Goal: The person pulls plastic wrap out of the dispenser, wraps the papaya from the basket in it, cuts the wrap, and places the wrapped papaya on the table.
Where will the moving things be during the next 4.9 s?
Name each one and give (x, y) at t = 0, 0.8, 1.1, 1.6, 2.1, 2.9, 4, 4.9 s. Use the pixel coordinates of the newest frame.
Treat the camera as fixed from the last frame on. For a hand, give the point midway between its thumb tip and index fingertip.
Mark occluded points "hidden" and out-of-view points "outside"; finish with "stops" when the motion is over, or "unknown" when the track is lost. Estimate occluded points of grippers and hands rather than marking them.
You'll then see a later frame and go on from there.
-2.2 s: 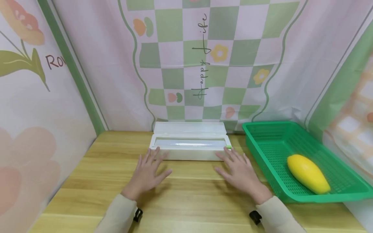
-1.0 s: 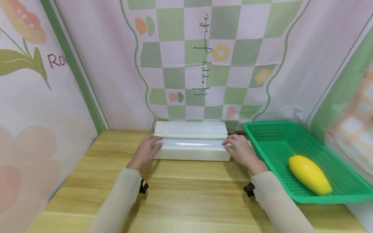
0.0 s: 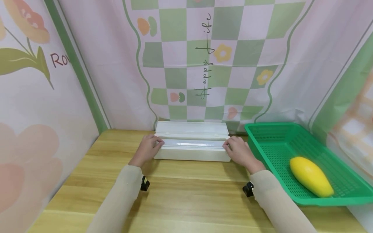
clear plastic wrap sheet: (192, 144) (192, 144) (192, 144) (193, 142) (193, 141) (194, 138) (194, 134) (194, 131)
left hand: (171, 143) (171, 143) (171, 139) (170, 138) (170, 134) (168, 129) (166, 120) (164, 115)
right hand: (232, 147) (230, 145) (231, 144) (233, 139) (234, 136) (237, 131) (242, 124) (246, 120)

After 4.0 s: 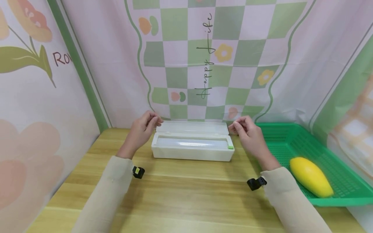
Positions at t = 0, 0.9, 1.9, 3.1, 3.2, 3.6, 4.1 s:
clear plastic wrap sheet: (194, 133) (194, 131) (195, 127) (196, 124) stops
left hand: (166, 119) (164, 114) (163, 106) (162, 99) (162, 99) (161, 96) (160, 95)
right hand: (242, 124) (246, 120) (250, 112) (254, 105) (255, 105) (256, 103) (257, 102)

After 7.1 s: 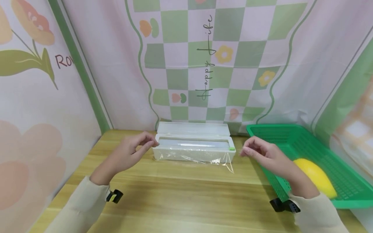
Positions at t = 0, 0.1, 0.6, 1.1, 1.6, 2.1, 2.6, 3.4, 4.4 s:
clear plastic wrap sheet: (196, 154) (196, 156) (196, 164) (196, 175) (195, 184) (195, 190) stops
left hand: (163, 145) (163, 149) (162, 171) (163, 189) (165, 205) (164, 217) (167, 214) (168, 195) (167, 195)
right hand: (253, 151) (252, 154) (251, 173) (248, 193) (247, 207) (244, 218) (242, 219) (243, 203) (298, 140)

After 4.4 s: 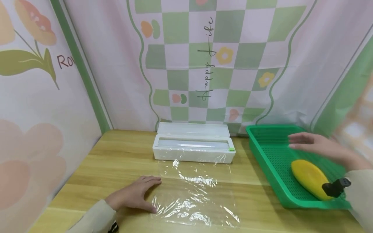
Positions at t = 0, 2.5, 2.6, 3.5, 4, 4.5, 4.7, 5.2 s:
yellow papaya: (312, 179) (301, 154) (298, 151) (246, 149) (221, 160) (203, 178) (199, 182) (194, 187)
right hand: (297, 141) (304, 141) (301, 138) (246, 138) (221, 150) (202, 170) (198, 175) (192, 180)

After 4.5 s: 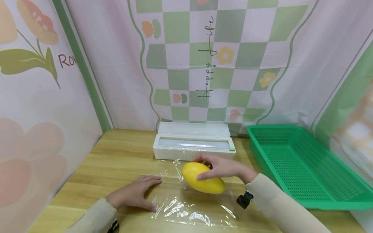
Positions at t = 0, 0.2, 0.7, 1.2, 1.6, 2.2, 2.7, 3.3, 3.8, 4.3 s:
yellow papaya: (203, 178) (199, 182) (194, 187) (192, 188) (193, 193) (194, 187) stops
right hand: (202, 170) (197, 175) (192, 180) (193, 178) (197, 182) (199, 181) (199, 180) (205, 177) (215, 183) (213, 188)

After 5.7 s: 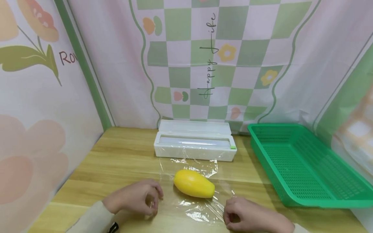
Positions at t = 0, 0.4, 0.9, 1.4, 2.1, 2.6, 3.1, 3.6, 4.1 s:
yellow papaya: (194, 184) (194, 184) (194, 184) (193, 182) (194, 180) (194, 174) (194, 170) stops
clear plastic wrap sheet: (195, 199) (195, 197) (195, 192) (194, 183) (195, 177) (196, 172) (196, 168) stops
left hand: (162, 211) (162, 206) (162, 201) (168, 189) (183, 168) (184, 163) (186, 161) (187, 159) (191, 162)
right hand: (235, 225) (236, 226) (236, 220) (235, 203) (228, 180) (225, 170) (225, 166) (231, 160) (220, 161)

